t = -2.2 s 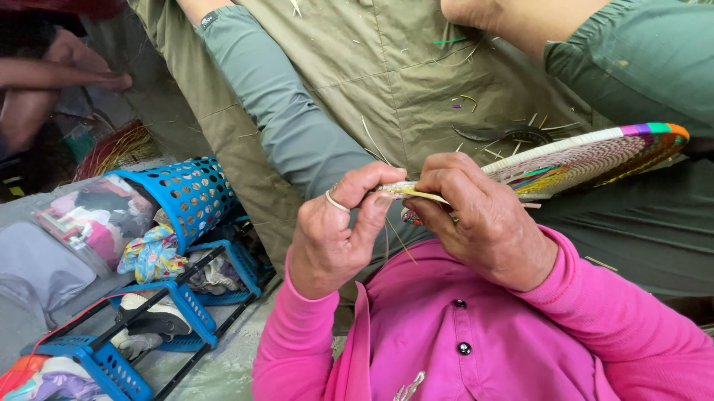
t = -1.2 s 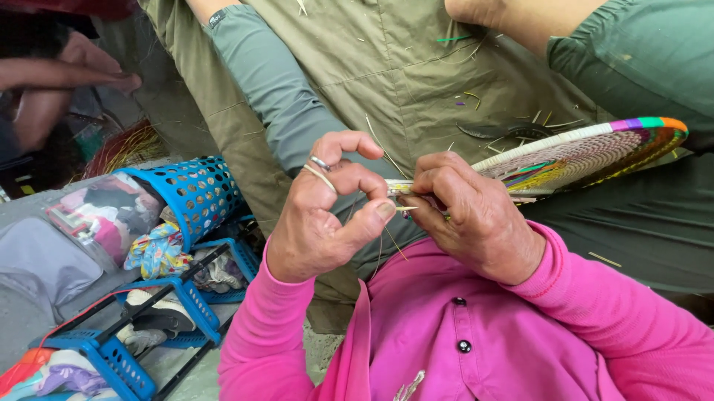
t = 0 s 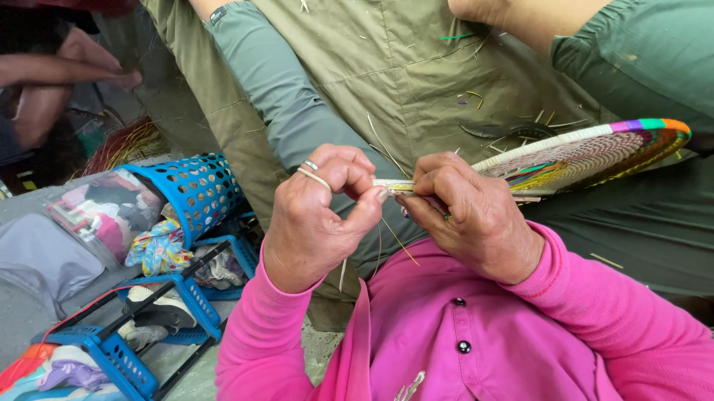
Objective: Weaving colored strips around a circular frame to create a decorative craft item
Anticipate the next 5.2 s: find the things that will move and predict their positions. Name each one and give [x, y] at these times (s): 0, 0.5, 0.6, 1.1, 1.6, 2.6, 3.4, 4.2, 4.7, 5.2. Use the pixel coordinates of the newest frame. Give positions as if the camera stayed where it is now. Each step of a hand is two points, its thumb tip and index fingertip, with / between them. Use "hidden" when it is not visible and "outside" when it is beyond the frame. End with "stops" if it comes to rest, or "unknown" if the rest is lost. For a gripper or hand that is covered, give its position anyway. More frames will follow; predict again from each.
round woven straw fan with colorful rim: [573, 159] [571, 160] [571, 160] [570, 155] [565, 157] [560, 164] [543, 183] [446, 199] [461, 190] [456, 194]
small wooden weaving pick: hidden [427, 203] [427, 203] [424, 200] [425, 191] [427, 191] [444, 225] [416, 255] [424, 246] [427, 262]
left hand: [376, 198]/[365, 201] [379, 192]/[369, 194] [380, 191]/[370, 193] [380, 194]/[376, 181] [382, 190]/[378, 186] [391, 192]/[391, 185] [367, 221]/[383, 199] [361, 238]/[377, 218] [368, 226]/[370, 202] [353, 219]/[376, 194]
right hand: [407, 201]/[422, 194] [407, 202]/[428, 193] [409, 201]/[429, 190] [416, 197]/[424, 181] [420, 185]/[416, 176] [432, 192]/[428, 190] [445, 212]/[440, 201] [387, 256]/[392, 245] [396, 251]/[390, 238] [391, 266]/[393, 241]

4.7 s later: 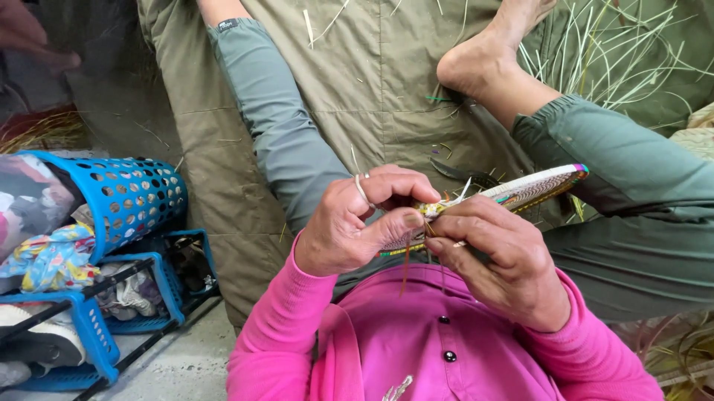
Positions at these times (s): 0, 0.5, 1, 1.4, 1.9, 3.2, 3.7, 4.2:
round woven straw fan with colorful rim: [504, 199] [498, 202] [492, 199] [514, 196] [543, 190] [553, 189] [550, 190] [548, 192]
small wooden weaving pick: [460, 244] [461, 257] [464, 250] [459, 259] hidden hidden hidden hidden
left hand: [420, 220]/[427, 200] [402, 214]/[430, 196] [413, 211]/[420, 192] [418, 206]/[420, 193] [419, 191]/[427, 157] [427, 195]/[433, 174] [427, 197]/[433, 183] [428, 196]/[431, 181]
right hand: [430, 248]/[431, 235] [424, 261]/[434, 237] [433, 246]/[428, 242] [425, 250]/[423, 246] [454, 210]/[457, 195] stops

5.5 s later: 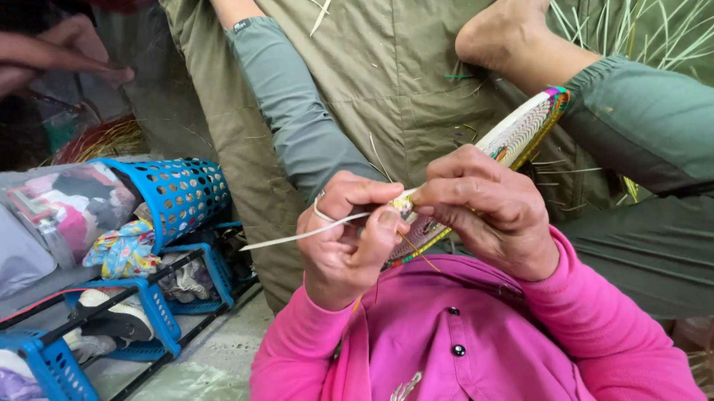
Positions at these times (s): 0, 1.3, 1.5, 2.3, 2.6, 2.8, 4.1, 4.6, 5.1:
round woven straw fan with colorful rim: [502, 150] [492, 158] [494, 158] [485, 168] stops
left hand: [393, 212]/[392, 192] [366, 229]/[385, 219] [369, 237]/[387, 228] [342, 281]/[330, 274] [359, 231]/[346, 222] [360, 224]/[343, 223] [354, 220]/[343, 221] [356, 221]/[346, 221] [364, 213]/[354, 213]
right hand: [421, 213]/[420, 201] [423, 213]/[422, 211] [420, 214]/[416, 216] [407, 219]/[405, 220] [394, 219]/[398, 209] [392, 217]/[398, 205] [390, 216]/[410, 209] [389, 218]/[408, 211] [390, 216]/[395, 194]

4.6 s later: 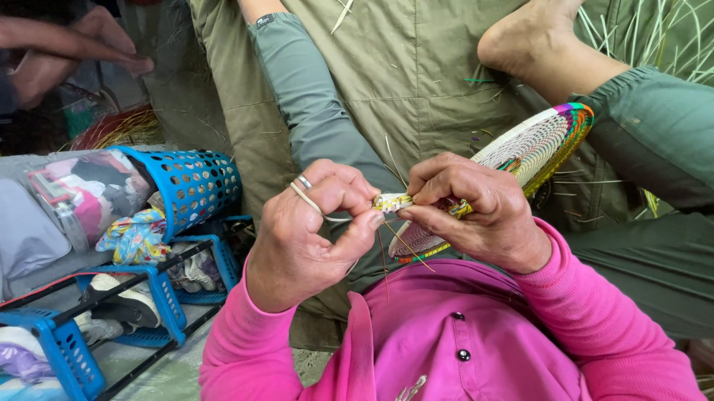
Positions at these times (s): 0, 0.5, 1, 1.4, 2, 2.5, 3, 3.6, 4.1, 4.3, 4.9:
round woven straw fan with colorful rim: [513, 165] [509, 165] [513, 166] [508, 165] [503, 168] [476, 183] [456, 192] [443, 197] [439, 192] [464, 162] [457, 167]
small wooden weaving pick: hidden [438, 214] [444, 212] [444, 212] [453, 208] hidden hidden hidden hidden hidden hidden
left hand: [373, 218]/[364, 218] [381, 210]/[372, 210] [382, 211]/[373, 202] [379, 212]/[369, 198] [389, 221]/[389, 175] [387, 218]/[388, 189] [382, 214]/[380, 190] [361, 151]/[373, 143] [353, 154]/[366, 149] [353, 158]/[368, 157] [354, 187]/[351, 161]
right hand: [405, 217]/[426, 211] [407, 215]/[414, 192] [411, 210]/[418, 192] [409, 207]/[416, 189] [428, 199]/[432, 199] [462, 210]/[462, 212] [458, 201]/[464, 212] [446, 172]/[448, 179] [464, 151]/[458, 149] [408, 187]/[399, 179] [390, 193]/[381, 185]

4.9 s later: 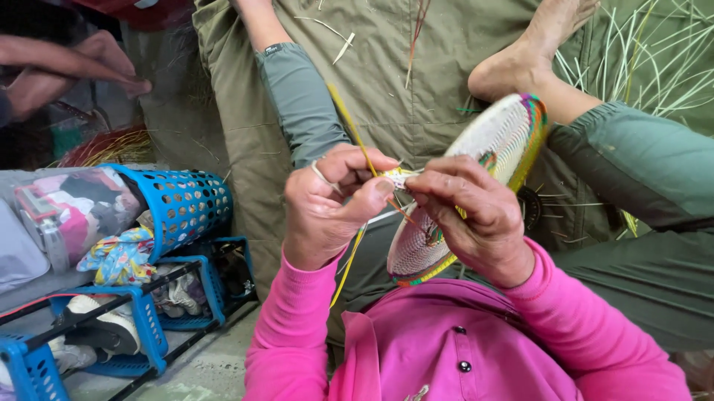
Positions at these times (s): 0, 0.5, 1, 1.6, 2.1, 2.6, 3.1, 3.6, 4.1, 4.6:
round woven straw fan with colorful rim: [480, 167] [470, 166] [475, 149] [474, 148] [475, 149] [480, 150] [484, 151] [481, 151] [479, 153] [476, 154]
left hand: [388, 183]/[385, 160] [371, 198]/[372, 179] [375, 198]/[379, 181] [382, 199]/[380, 184] [384, 199]/[382, 187] [392, 206]/[393, 188] [390, 207]/[386, 187] [390, 207]/[385, 187] [388, 210]/[395, 189] [393, 214]/[395, 197]
right hand: [418, 190]/[412, 182] [423, 200]/[405, 188] [418, 201]/[408, 184] [431, 206]/[406, 187] [436, 208]/[407, 189] [437, 204]/[414, 192] [429, 206]/[419, 199] [425, 204]/[415, 200] [431, 207]/[418, 195] [433, 214]/[411, 199]

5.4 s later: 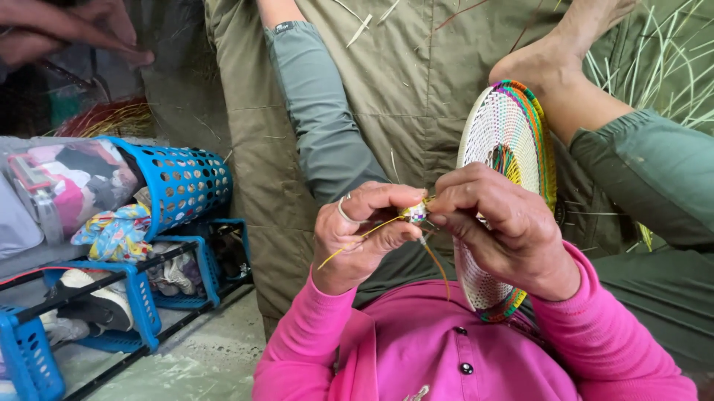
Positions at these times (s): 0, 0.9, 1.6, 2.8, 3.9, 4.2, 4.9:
round woven straw fan with colorful rim: [505, 170] [487, 172] [483, 168] [484, 178] [487, 173] [488, 173] [491, 169]
left hand: [420, 232]/[414, 199] [399, 229]/[402, 206] [407, 241]/[408, 237] [372, 253]/[367, 255] [372, 240]/[361, 236] stops
right hand: [441, 220]/[436, 213] [437, 225]/[433, 217] [444, 226]/[431, 217] [435, 240]/[428, 226] [416, 236]/[415, 215] [418, 236]/[418, 218] [419, 234]/[426, 219]

